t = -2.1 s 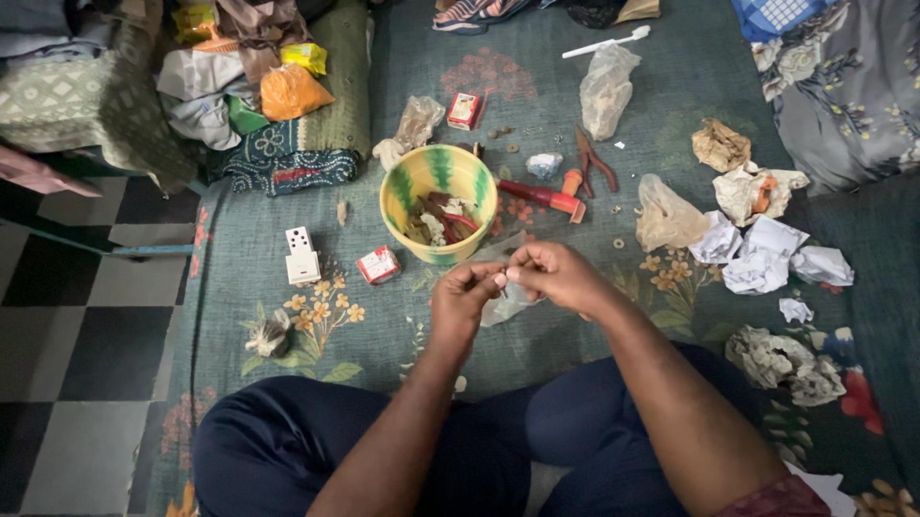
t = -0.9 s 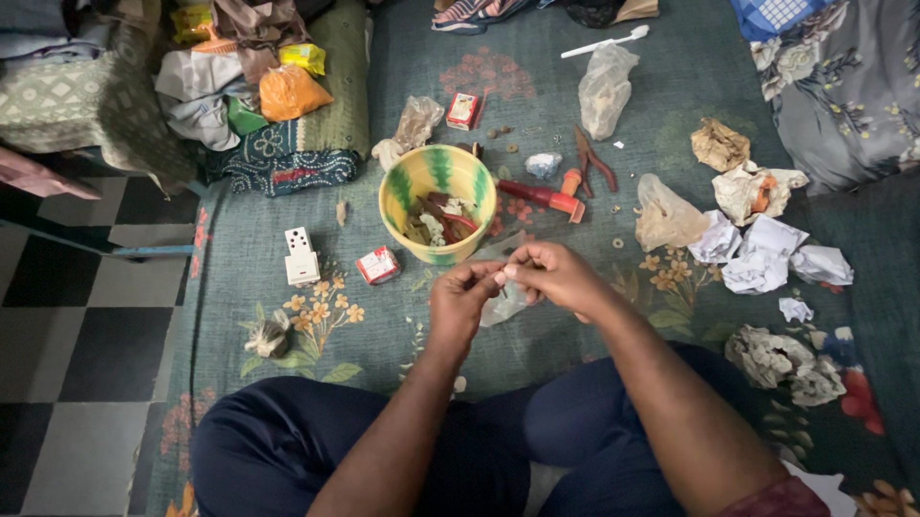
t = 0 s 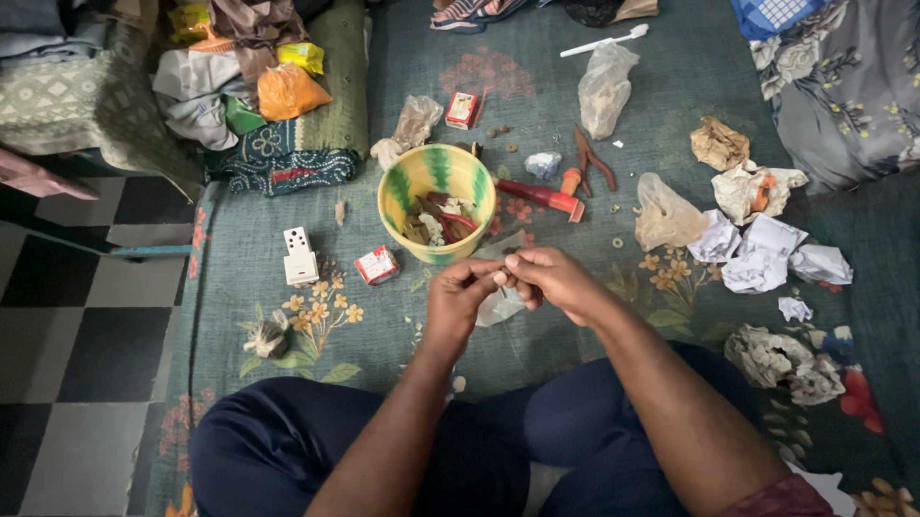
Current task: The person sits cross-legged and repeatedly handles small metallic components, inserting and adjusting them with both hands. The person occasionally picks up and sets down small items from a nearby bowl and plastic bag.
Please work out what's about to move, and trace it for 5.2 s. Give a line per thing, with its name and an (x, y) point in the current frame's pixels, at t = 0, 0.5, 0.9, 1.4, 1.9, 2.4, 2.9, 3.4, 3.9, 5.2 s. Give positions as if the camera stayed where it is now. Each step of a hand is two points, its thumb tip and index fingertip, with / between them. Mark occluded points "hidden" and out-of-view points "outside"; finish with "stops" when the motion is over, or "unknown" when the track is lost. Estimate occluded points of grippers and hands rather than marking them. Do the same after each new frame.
small metal fitting: (502, 271) (497, 268) (495, 268) (494, 264) (484, 281) (489, 284) hidden hidden hidden hidden
dark metal screw: (505, 286) (503, 287) (502, 287) (501, 286) (558, 247) hidden hidden hidden hidden hidden
silver metal screw: hidden hidden hidden hidden (503, 290) (503, 290) (503, 290) (522, 270) (543, 249) (521, 254)
left hand: (501, 276)/(505, 266) (497, 274)/(500, 263) (496, 275)/(499, 265) (493, 267)/(496, 259) (487, 282)/(491, 277) (494, 285)/(498, 283) (484, 285)/(487, 280) (477, 286)/(478, 281) (479, 281)/(483, 282) (487, 286)/(489, 280)
right hand: (509, 259)/(507, 282) (508, 271)/(503, 271) (504, 270)/(500, 276) (501, 275)/(495, 269) (562, 260)/(565, 246) (529, 282)/(533, 268) (527, 281)/(536, 264) (498, 286)/(496, 285) (550, 236)/(548, 226) (529, 256)/(530, 247)

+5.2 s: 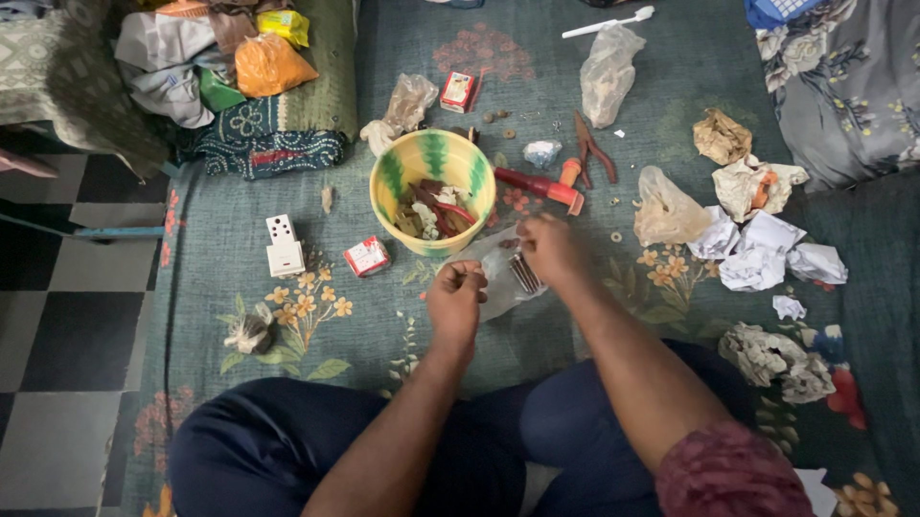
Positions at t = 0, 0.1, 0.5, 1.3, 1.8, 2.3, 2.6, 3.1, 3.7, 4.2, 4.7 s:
thin metal bolt: hidden hidden hidden (500, 266) (505, 270) (498, 271) (496, 271) (496, 267) (492, 272) (483, 280) (486, 273)
left hand: (477, 273)/(479, 267) (480, 273)/(481, 267) (480, 275)/(481, 269) (492, 277)/(490, 257) (488, 276)/(489, 252) (485, 268)/(493, 258) (484, 271)/(496, 264) (487, 271)/(488, 261) (482, 269)/(481, 278) (467, 259)/(481, 288) (463, 255)/(479, 285)
right hand: (521, 242)/(522, 233) (516, 245)/(518, 235) (515, 246)/(511, 240) (512, 265)/(507, 256) (508, 272)/(505, 258) (503, 278)/(501, 265) (501, 278)/(499, 263) (502, 274)/(496, 258) (498, 277)/(493, 271) (488, 286)/(486, 274) (485, 283)/(482, 273)

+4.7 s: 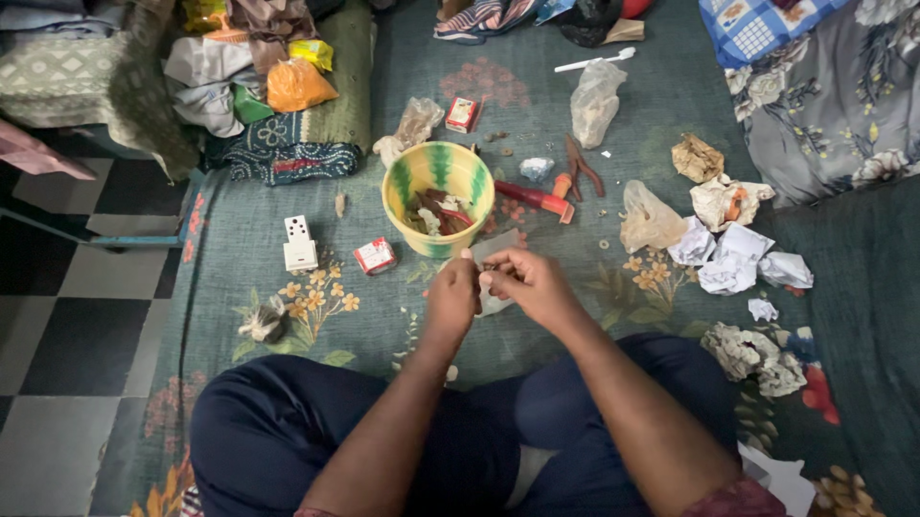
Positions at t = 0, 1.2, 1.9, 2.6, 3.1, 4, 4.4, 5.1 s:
left hand: (465, 251)/(479, 282) (470, 254)/(482, 290) (471, 253)/(485, 280) (471, 253)/(490, 262) (473, 255)/(486, 264) (474, 254)/(484, 268) (465, 253)/(478, 282) (471, 258)/(478, 287)

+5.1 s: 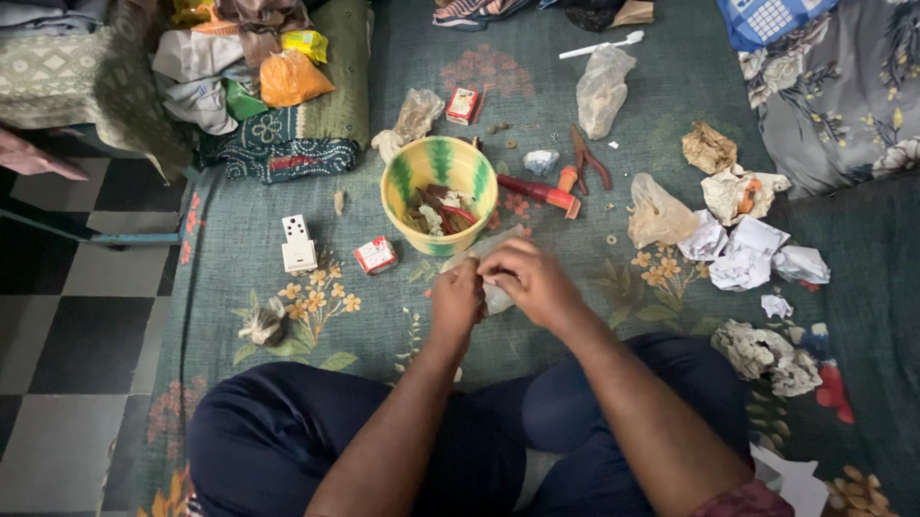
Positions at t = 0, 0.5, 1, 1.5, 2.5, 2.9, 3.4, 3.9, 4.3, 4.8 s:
small metal fitting: (485, 267) (490, 264) (481, 264) (484, 266) (480, 265) (479, 264) (480, 267) (488, 249) (508, 239) (524, 241)
thin metal bolt: (493, 264) (497, 261) (493, 264) (495, 266) (498, 265) (501, 268) (517, 268) (511, 244) (521, 238) (531, 241)
left hand: (472, 253)/(479, 283) (489, 257)/(496, 263) (470, 248)/(487, 271) (479, 259)/(489, 280) (456, 253)/(471, 279) (478, 262)/(482, 253) (479, 265)/(480, 255) (481, 249)/(484, 236) (496, 239)/(499, 230) (516, 245)/(520, 236)
right hand: (489, 278)/(486, 269) (501, 265)/(499, 255) (501, 273)/(496, 260) (498, 273)/(494, 260) (500, 269)/(495, 257) (503, 272)/(500, 258) (515, 273)/(512, 257) (517, 245)/(514, 230) (532, 246)/(529, 233) (538, 253)/(532, 239)

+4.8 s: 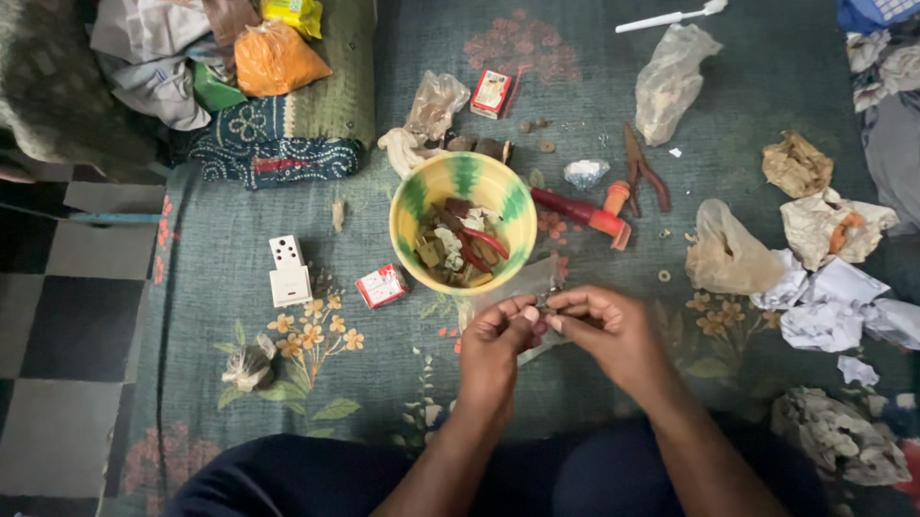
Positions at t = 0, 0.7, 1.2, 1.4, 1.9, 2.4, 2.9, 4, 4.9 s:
small metal fitting: (539, 307) (527, 299) (508, 287) (508, 290) stops
thin metal bolt: (548, 307) (537, 296) (518, 284) stops
left hand: (530, 314)/(535, 300) (523, 301)/(528, 303) (501, 289)/(508, 289) (504, 292)/(507, 285) (511, 298)/(509, 284) (510, 298)/(508, 285) (506, 297)/(506, 284) (502, 293)/(501, 279) (510, 299)/(510, 284)
right hand: (555, 322)/(549, 304) (550, 307)/(541, 290) (526, 293)/(522, 276) (526, 288)/(520, 275) (531, 272)/(522, 279) (532, 282)/(523, 278) (527, 282)/(521, 287) (538, 284)/(522, 277) (529, 282)/(522, 293)

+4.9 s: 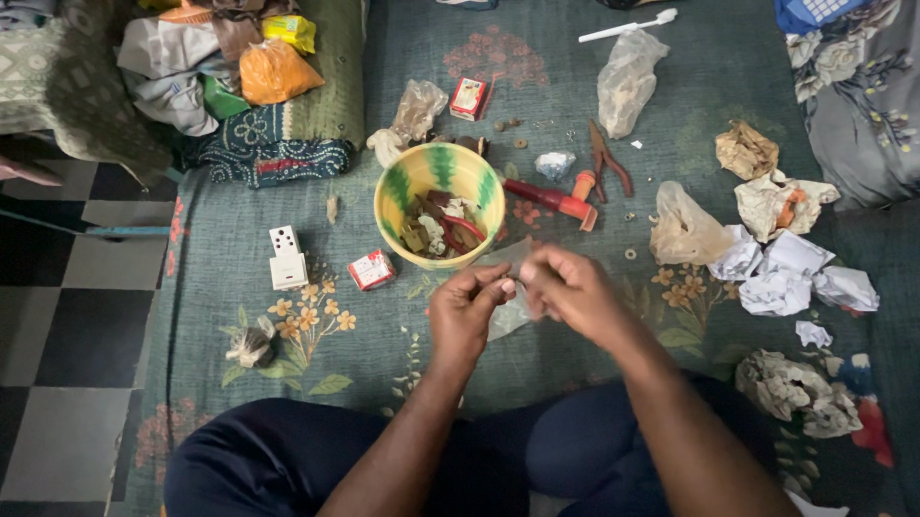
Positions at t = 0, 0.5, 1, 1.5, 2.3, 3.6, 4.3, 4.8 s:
left hand: (508, 283)/(508, 268) (508, 282)/(506, 269) (509, 285)/(505, 270) (508, 284)/(507, 272) (509, 283)/(509, 271) (499, 276)/(501, 269) (501, 275)/(504, 267) (486, 272)/(497, 298)
right hand: (528, 266)/(520, 277) (529, 271)/(516, 270) (526, 274)/(517, 276) (523, 278)/(515, 274) (518, 276)/(515, 275) (511, 272)/(515, 270) (517, 272)/(509, 269) (504, 286)/(501, 276)

